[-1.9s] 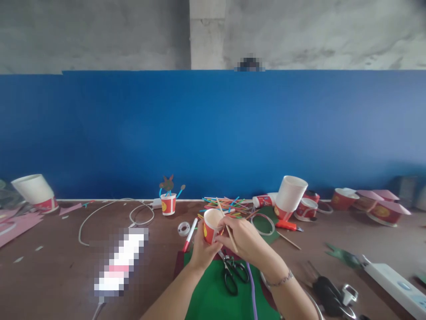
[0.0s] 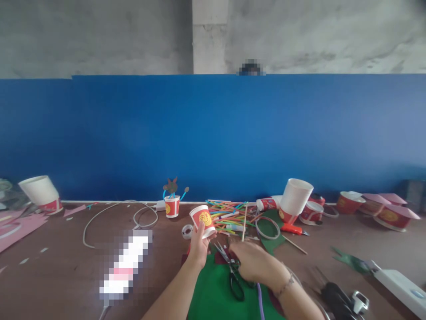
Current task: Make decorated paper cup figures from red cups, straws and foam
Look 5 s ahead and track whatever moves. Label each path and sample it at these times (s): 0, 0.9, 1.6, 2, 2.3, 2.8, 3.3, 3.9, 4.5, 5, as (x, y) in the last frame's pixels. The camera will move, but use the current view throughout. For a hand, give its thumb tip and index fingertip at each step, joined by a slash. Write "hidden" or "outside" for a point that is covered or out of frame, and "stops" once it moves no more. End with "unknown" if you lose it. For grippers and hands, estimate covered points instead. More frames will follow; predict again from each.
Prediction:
red paper cup: (203, 221) (202, 224) (203, 221) (205, 223) (204, 222) (206, 223) (211, 225) (201, 223) (212, 231) (217, 232)
wooden stick: (244, 222) (244, 222) (244, 222) (244, 222) (244, 222) (244, 222) (244, 222) (244, 222) (246, 232) (253, 235)
black-handled scissors: (232, 269) (228, 255) (224, 254) (216, 243) (230, 252) (231, 251) (220, 237) (222, 258) (227, 283) (227, 283)
left hand: (170, 220)/(172, 220) (164, 217)/(170, 219) (169, 216)/(174, 216) (173, 216)/(175, 217) (172, 217)/(173, 216) (176, 218)/(177, 218) (179, 221)/(179, 216) (172, 219)/(170, 215) (189, 231)/(173, 216) (192, 235)/(179, 219)
right hand: (213, 265)/(200, 256) (195, 259)/(182, 242) (184, 239)/(179, 249) (189, 252)/(184, 252) (187, 238)/(182, 249) (185, 239)/(185, 248) (191, 244)/(188, 253) (194, 263)/(188, 262) (216, 229)/(212, 230) (208, 234)/(202, 241)

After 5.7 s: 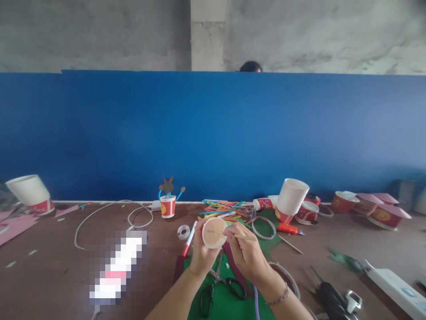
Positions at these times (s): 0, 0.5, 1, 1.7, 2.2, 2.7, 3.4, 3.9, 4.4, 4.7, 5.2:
red paper cup: (214, 234) (203, 225) (204, 224) (204, 223) (214, 230) (245, 258) (242, 261) (241, 256) (243, 251) (229, 237) (203, 223)
wooden stick: (236, 235) (192, 224) (207, 231) (235, 243) (233, 240) (253, 269) (260, 245) (264, 230) (245, 249) (229, 241) (214, 315)
left hand: (190, 237)/(177, 221) (186, 228)/(179, 221) unknown
right hand: (195, 233)/(189, 240) (204, 230)/(194, 222) (219, 231)/(217, 237) (218, 253)/(232, 275) (217, 249)/(224, 271) (208, 216)/(209, 232) unknown

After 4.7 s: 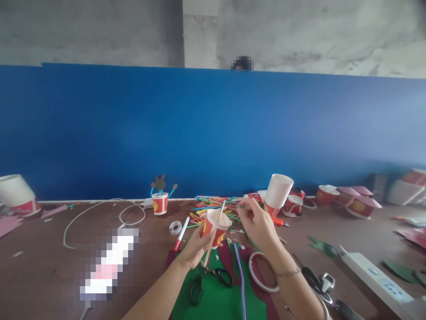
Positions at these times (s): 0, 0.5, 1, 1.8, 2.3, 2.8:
red paper cup: (216, 228) (193, 217) (199, 220) (191, 215) (194, 219) (188, 218)
wooden stick: (215, 232) (193, 298) (245, 215) (239, 238) stops
left hand: (181, 232)/(184, 221) (163, 214)/(161, 212) (174, 227)/(165, 217) (165, 224)/(151, 205) (166, 227)/(152, 205) (163, 220)/(143, 203)
right hand: (206, 210)/(205, 207) (191, 314)/outside (215, 231)/(215, 233) (183, 221)/(180, 218) (193, 210)/(189, 211) (196, 207)/(195, 208)

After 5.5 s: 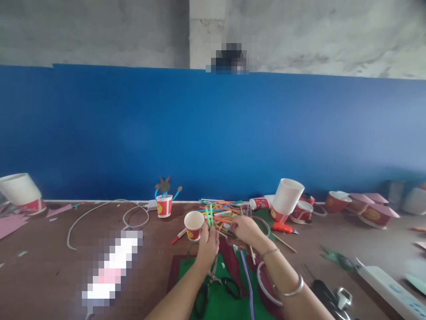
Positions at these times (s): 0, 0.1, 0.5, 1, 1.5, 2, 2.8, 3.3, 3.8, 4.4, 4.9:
bunch of green straws: hidden hidden (212, 225) (217, 226) (218, 232) (219, 236) (219, 246) (219, 248) (219, 250) (218, 250) (220, 256)
right hand: (202, 227)/(200, 231) (199, 233)/(198, 236) (198, 222)/(200, 228) (185, 217)/(188, 217) (189, 217)/(192, 221) (193, 211)/(193, 218) (193, 214)/(187, 215) (190, 217)/(185, 214) (187, 218)/(184, 216) (187, 218)/(184, 218) (187, 218)/(184, 224)

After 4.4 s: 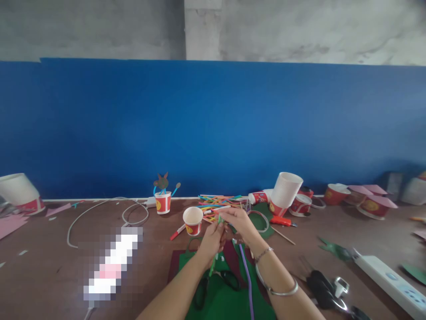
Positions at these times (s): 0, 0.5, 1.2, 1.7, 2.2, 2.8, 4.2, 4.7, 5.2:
bunch of green straws: (217, 244) (219, 249) (212, 242) (207, 240) (227, 237) (223, 234) (178, 214) (185, 217) (185, 222)
small clear tape roll: hidden hidden hidden hidden hidden hidden (189, 213) (200, 206) (211, 198)
left hand: (193, 218)/(193, 229) (197, 222)/(198, 232) (189, 216)/(188, 226) (186, 215)/(184, 227) (194, 237)/(197, 243) (189, 232)/(191, 236) (143, 215)/(146, 216) (150, 216)/(149, 224) (153, 220)/(154, 225)
right hand: (186, 213)/(183, 213) (185, 213)/(183, 219) (211, 220)/(208, 224) (206, 221)/(205, 230) (217, 217)/(211, 220) (229, 218)/(221, 217) (226, 214)/(223, 220) (164, 214)/(159, 209) (179, 196)/(173, 197)

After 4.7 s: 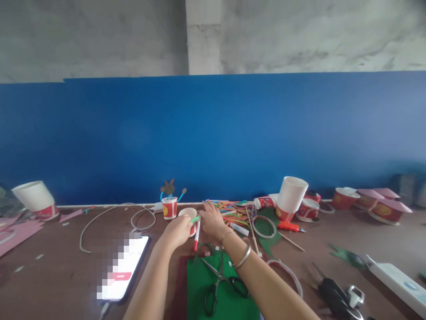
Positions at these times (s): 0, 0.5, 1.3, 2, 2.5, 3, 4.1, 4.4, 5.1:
bunch of green straws: (192, 222) (192, 227) (212, 241) (209, 243) (211, 241) (213, 241) stops
small clear tape roll: (206, 211) (217, 203) (230, 230) stops
left hand: (157, 221)/(156, 229) (160, 225)/(161, 230) (195, 222)/(196, 225) (189, 222)/(191, 217) (191, 224)/(191, 222) (197, 228)/(196, 224) stops
right hand: (171, 220)/(165, 214) (185, 201)/(179, 202) (201, 225)/(196, 233) (200, 225)/(196, 233) (200, 227)/(201, 236) (197, 223)/(199, 237) (197, 230)/(196, 239) (199, 231)/(196, 238) (200, 233)/(198, 240)

